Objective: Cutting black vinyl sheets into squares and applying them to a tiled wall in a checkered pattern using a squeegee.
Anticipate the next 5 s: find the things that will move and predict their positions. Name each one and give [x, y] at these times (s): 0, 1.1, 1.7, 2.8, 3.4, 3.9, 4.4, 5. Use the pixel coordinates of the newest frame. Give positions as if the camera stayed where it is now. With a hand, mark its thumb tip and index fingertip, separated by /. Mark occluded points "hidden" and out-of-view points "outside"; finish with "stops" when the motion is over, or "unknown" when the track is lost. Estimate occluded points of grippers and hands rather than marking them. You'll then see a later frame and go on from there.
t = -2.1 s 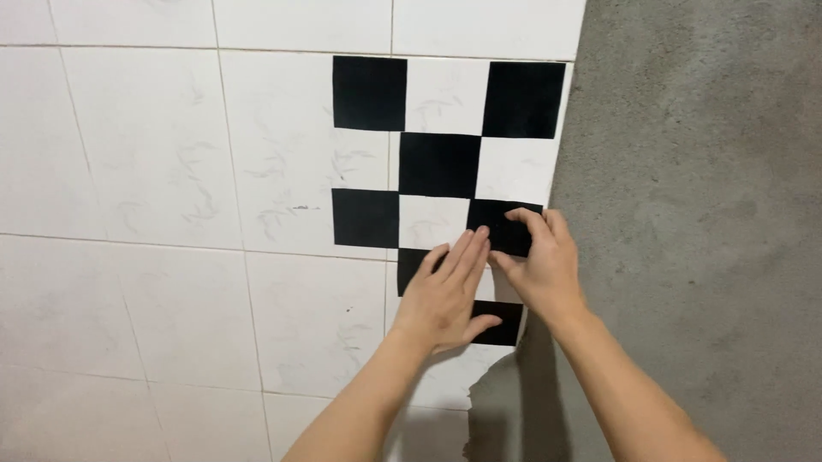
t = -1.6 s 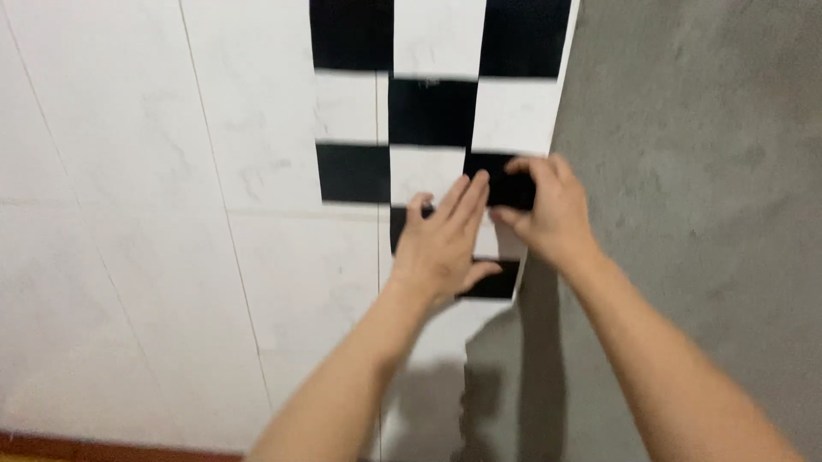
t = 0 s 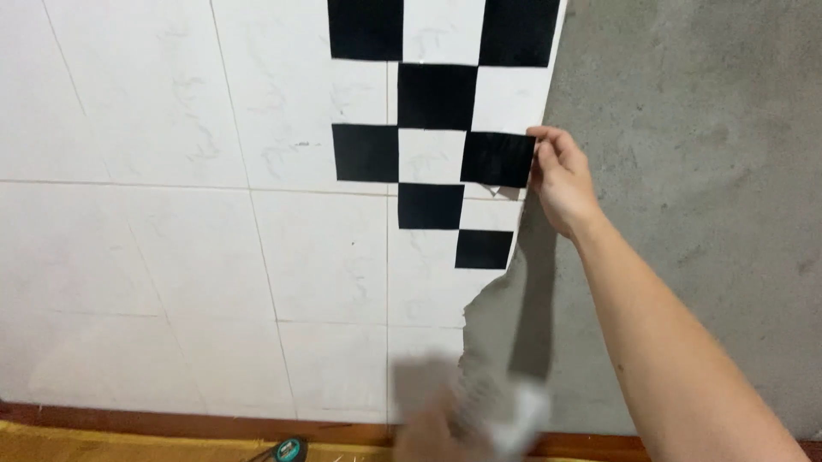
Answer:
black vinyl square: [497, 159] hidden hidden [473, 154] [485, 151] [501, 146] stops
white backing paper: [498, 193] [487, 156] [490, 159] [504, 160] [523, 154] [535, 155] [529, 159] [522, 164]
translucent slotted squeegee: [498, 408] [444, 143] [454, 151] [409, 134] [410, 136] [449, 131] [466, 130] [484, 131]
left hand: [501, 402]/[472, 393] [445, 167]/[407, 151] [453, 177]/[419, 161] [413, 151]/[365, 140] [415, 156]/[371, 145] [450, 156]/[408, 141] [461, 154]/[426, 139] [475, 156]/[439, 135]
right hand: [547, 144]/[530, 131] [489, 164]/[508, 155] [489, 167]/[514, 163] [510, 164]/[527, 144] [493, 163]/[536, 129] [508, 161]/[531, 149] [503, 162]/[525, 153] [520, 193]/[528, 160]

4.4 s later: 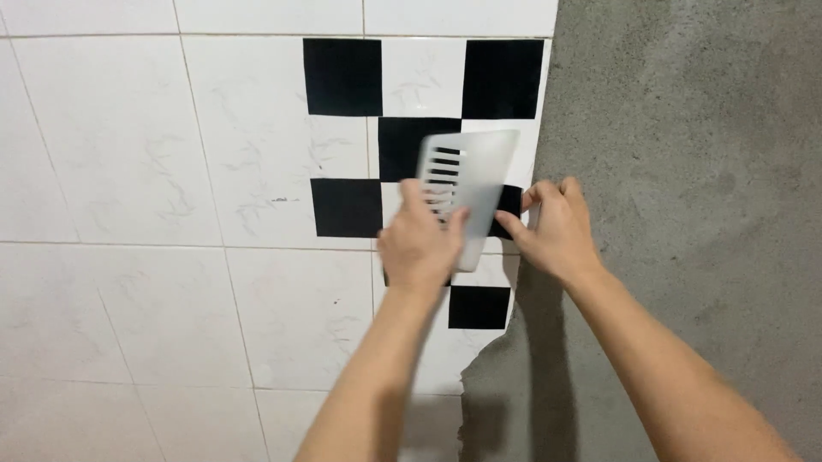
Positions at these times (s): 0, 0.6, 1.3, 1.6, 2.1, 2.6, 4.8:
white backing paper: [531, 218] [524, 223] [566, 218] [574, 238] [589, 279] [607, 328] outside
translucent slotted squeegee: [465, 190] [487, 192] [484, 181] [472, 174] [481, 214] [492, 263] hidden
left hand: [461, 214]/[424, 197] [475, 215]/[438, 194] [473, 205]/[433, 185] [458, 195]/[421, 184] [470, 232]/[490, 195] [480, 274]/[498, 262] unknown
right hand: [504, 220]/[526, 212] [522, 253]/[529, 219] [589, 224]/[582, 214] [607, 232]/[581, 228] [505, 263]/[548, 180] [532, 300]/[509, 247] outside

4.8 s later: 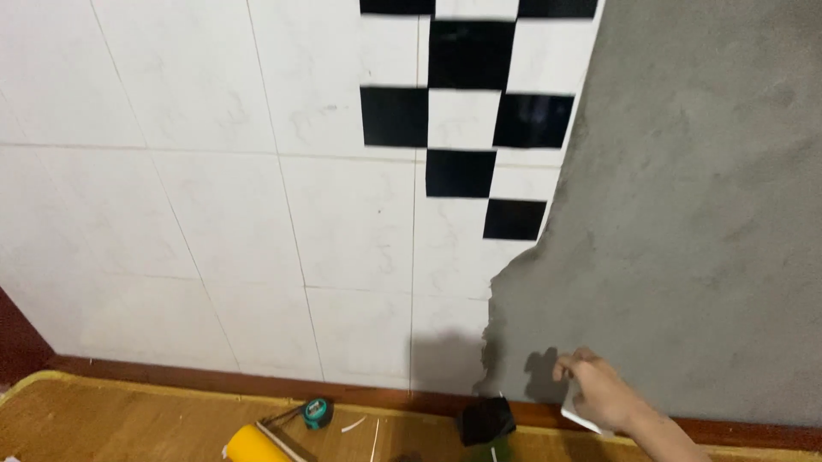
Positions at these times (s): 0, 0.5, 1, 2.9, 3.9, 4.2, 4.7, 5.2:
white backing paper: [578, 411] outside outside outside stops
glossy black vinyl piece: [488, 418] [488, 418] [488, 418] [541, 406] outside outside [487, 426] [488, 400]
glossy black vinyl piece: hidden hidden hidden [502, 447] outside outside [453, 451] [459, 422]
right hand: [593, 398]/[561, 382] [537, 434]/[533, 427] outside [568, 415]/[560, 396] [526, 457]/[518, 440] [524, 445]/[522, 412] outside/[505, 390] [514, 448]/[514, 384]

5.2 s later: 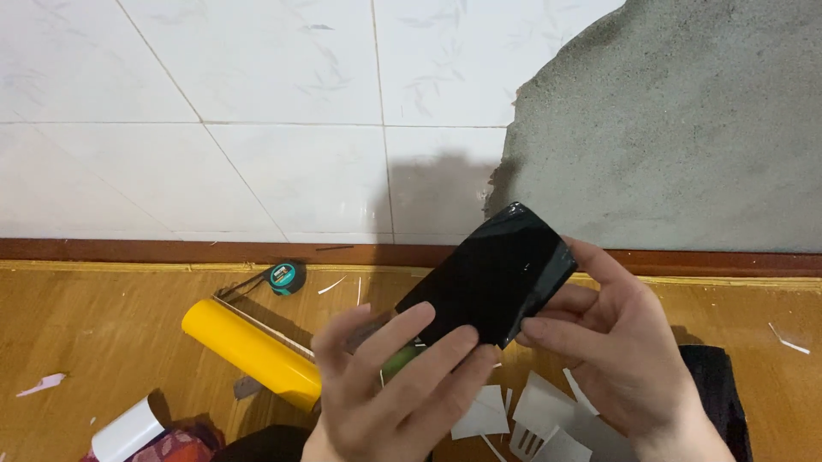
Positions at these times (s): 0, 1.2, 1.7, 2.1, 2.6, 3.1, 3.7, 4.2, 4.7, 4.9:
glossy black vinyl piece: [503, 269] [510, 300] [507, 336] [495, 326] [522, 293] [492, 281] [517, 261] [536, 291] [559, 361] [572, 289]
glossy black vinyl piece: [460, 300] [490, 324] [439, 331] [379, 286] [432, 317] [450, 335] [427, 342] [412, 332] [335, 283] [347, 333]
left hand: [478, 359]/[491, 360] [463, 351]/[461, 344] [411, 311]/[413, 307] [336, 276]/[351, 276] [393, 394]/[415, 322] [438, 360]/[422, 286] [429, 374]/[401, 362] [411, 409]/[423, 357] [370, 337]/[359, 310] [383, 337]/[305, 303]
right hand: [536, 329]/[538, 244] [514, 373]/[515, 245] [519, 387]/[512, 245] [550, 387]/[544, 228] [547, 349]/[524, 305] [525, 332]/[494, 302] [549, 303]/[532, 284] [538, 311]/[533, 278] [551, 369]/[562, 351] [551, 329]/[569, 285]

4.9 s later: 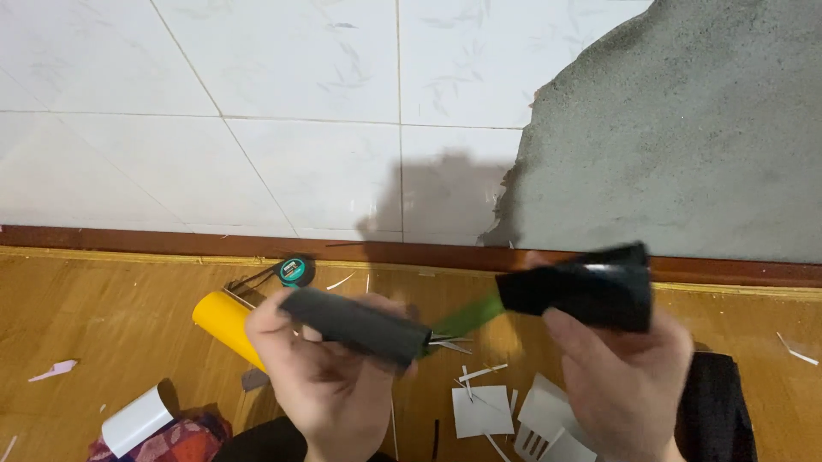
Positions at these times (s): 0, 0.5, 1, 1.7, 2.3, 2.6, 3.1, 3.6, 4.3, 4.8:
glossy black vinyl piece: [581, 289] [525, 291] [514, 297] [504, 298] [498, 302] [496, 303] [496, 302] [495, 297] [513, 306] [501, 296]
glossy black vinyl piece: [356, 326] [423, 361] [422, 324] [426, 321] [429, 324] [429, 321] [431, 322] [433, 321] [462, 349] [468, 342]
left hand: [391, 331]/[315, 295] [430, 366]/[412, 299] [442, 341]/[391, 254] [448, 328]/[400, 257] [448, 329]/[399, 252] [449, 326]/[406, 256] [453, 322]/[408, 269] [456, 317]/[417, 284] [452, 335]/[453, 315] [459, 324]/[454, 310]
right hand: [558, 328]/[578, 285] [543, 309]/[527, 290] [535, 305]/[508, 292] [512, 310]/[484, 300] [510, 311]/[476, 300] [508, 311]/[475, 301] [506, 314]/[475, 302] [484, 334]/[473, 300] [510, 354]/[502, 321] [508, 340]/[497, 290]

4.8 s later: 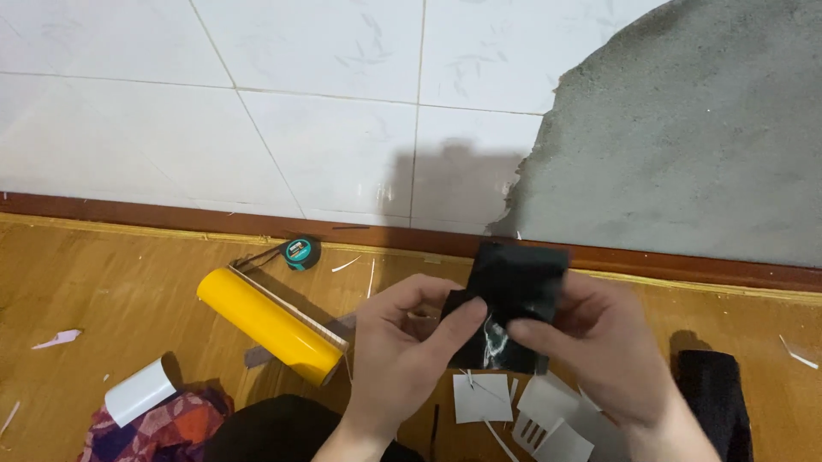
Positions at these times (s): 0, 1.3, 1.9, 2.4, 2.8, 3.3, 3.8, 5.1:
glossy black vinyl piece: [519, 289] [626, 270] [638, 263] [605, 272] [598, 274] [605, 274] [635, 262] [583, 297]
glossy black vinyl piece: [483, 334] [585, 302] [590, 293] [561, 298] [555, 297] [559, 295] [590, 282] [542, 311]
scissors: hidden [423, 325] [473, 340] [513, 341] [509, 335] [510, 330] [512, 336] [499, 328]
left hand: [477, 316]/[472, 301] [393, 325]/[409, 307] [490, 366]/[484, 333] [511, 376]/[528, 313] [509, 366]/[517, 315] [511, 362]/[517, 316] [513, 376]/[517, 307] [527, 356]/[517, 303]
right hand: [522, 334]/[513, 283] [613, 302]/[616, 273] [620, 292]/[624, 269] [588, 301]/[594, 275] [582, 301]/[586, 276] [585, 300]/[592, 275] [621, 288]/[630, 268] [579, 293]/[604, 250]

